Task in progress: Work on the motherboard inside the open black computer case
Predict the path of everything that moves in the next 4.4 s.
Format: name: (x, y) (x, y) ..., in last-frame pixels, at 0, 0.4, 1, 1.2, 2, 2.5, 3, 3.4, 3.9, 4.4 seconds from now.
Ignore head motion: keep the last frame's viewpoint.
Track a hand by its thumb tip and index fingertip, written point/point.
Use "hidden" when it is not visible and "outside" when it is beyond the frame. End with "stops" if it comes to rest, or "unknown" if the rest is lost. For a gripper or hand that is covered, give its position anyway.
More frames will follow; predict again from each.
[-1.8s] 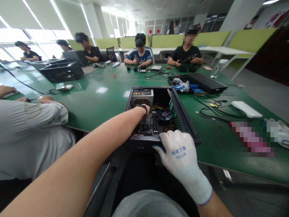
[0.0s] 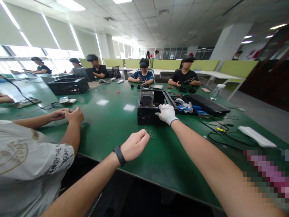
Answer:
open black computer case: (154, 107) (153, 101) (157, 112) (161, 125) (170, 151) stops
left hand: (149, 135)/(145, 142) (143, 138)/(142, 144) (149, 123)/(147, 115) (155, 123)/(153, 113) (150, 149)/(151, 140) (149, 149)/(150, 140) (151, 149)/(150, 140) (150, 150)/(149, 140) (149, 149)/(148, 139) (154, 151)/(151, 141)
right hand: (157, 113)/(160, 108) (155, 105)/(157, 102) (156, 122)/(161, 118) (161, 139)/(165, 134) (171, 187)/(178, 184) stops

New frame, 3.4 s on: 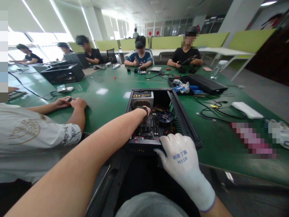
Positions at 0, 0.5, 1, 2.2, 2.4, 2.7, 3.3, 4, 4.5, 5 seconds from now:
open black computer case: (159, 121) (159, 121) (159, 121) (159, 121) (159, 121) (159, 121) (156, 118) (148, 85) (148, 83) (151, 94)
small metal part: hidden hidden hidden hidden hidden hidden hidden hidden (128, 118) (134, 103)
right hand: (159, 148)/(163, 144) (159, 148)/(163, 144) (159, 148)/(164, 144) (159, 147)/(163, 144) (159, 148)/(163, 144) (159, 148)/(163, 143) (158, 137)/(163, 134) (150, 90)/(152, 85) (149, 87)/(151, 83) (150, 104)/(155, 101)

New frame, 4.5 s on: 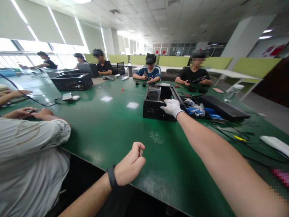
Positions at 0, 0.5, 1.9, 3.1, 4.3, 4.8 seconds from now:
open black computer case: (161, 102) (168, 119) (190, 172) (190, 170) (189, 171) (173, 130)
small metal part: (140, 152) (156, 141) hidden hidden hidden hidden
left hand: (142, 157)/(144, 150) (162, 149)/(164, 136) (156, 157)/(158, 144) (161, 159)/(158, 146) (172, 153)/(166, 138) (169, 124)/(163, 134)
right hand: (163, 107)/(165, 103) (167, 132)/(173, 129) outside outside outside (173, 142)/(179, 137)

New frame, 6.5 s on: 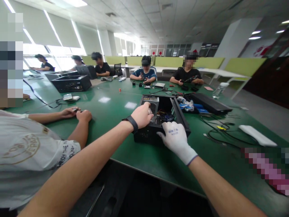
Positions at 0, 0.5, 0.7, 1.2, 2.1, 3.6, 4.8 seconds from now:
open black computer case: (161, 119) (167, 144) (168, 145) stops
left hand: (152, 114)/(150, 107) (155, 143)/(155, 134) (155, 145)/(153, 134) (152, 145)/(151, 135) (151, 144)/(150, 134) (149, 145)/(150, 135) (150, 143)/(151, 137)
right hand: (159, 131)/(164, 128) (169, 175)/(175, 172) (169, 179)/(176, 177) stops

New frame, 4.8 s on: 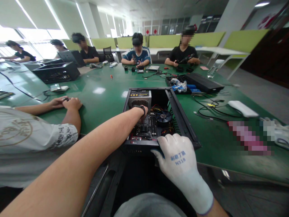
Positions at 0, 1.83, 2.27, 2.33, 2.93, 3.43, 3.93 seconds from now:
open black computer case: (157, 121) (157, 120) (157, 120) (157, 120) (155, 120) (151, 97) (146, 81)
right hand: (156, 148)/(161, 145) (156, 148)/(161, 145) (156, 148)/(161, 145) (156, 148)/(161, 145) (154, 147)/(161, 144) (149, 106)/(156, 102) (149, 85)/(151, 81)

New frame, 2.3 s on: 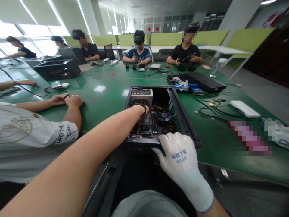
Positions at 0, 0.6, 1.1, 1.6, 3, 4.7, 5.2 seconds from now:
open black computer case: (158, 119) (157, 119) (152, 95) (148, 80) (158, 117) (161, 120) (161, 120)
left hand: (145, 122)/(143, 115) (155, 116)/(149, 116) (138, 91)/(140, 91) (132, 104)/(133, 104) (150, 114)/(152, 108) unknown
right hand: (157, 147)/(162, 144) (155, 146)/(162, 142) (151, 104)/(157, 100) (151, 84)/(153, 79) (156, 138)/(163, 135) (158, 149)/(164, 146) (159, 149)/(165, 146)

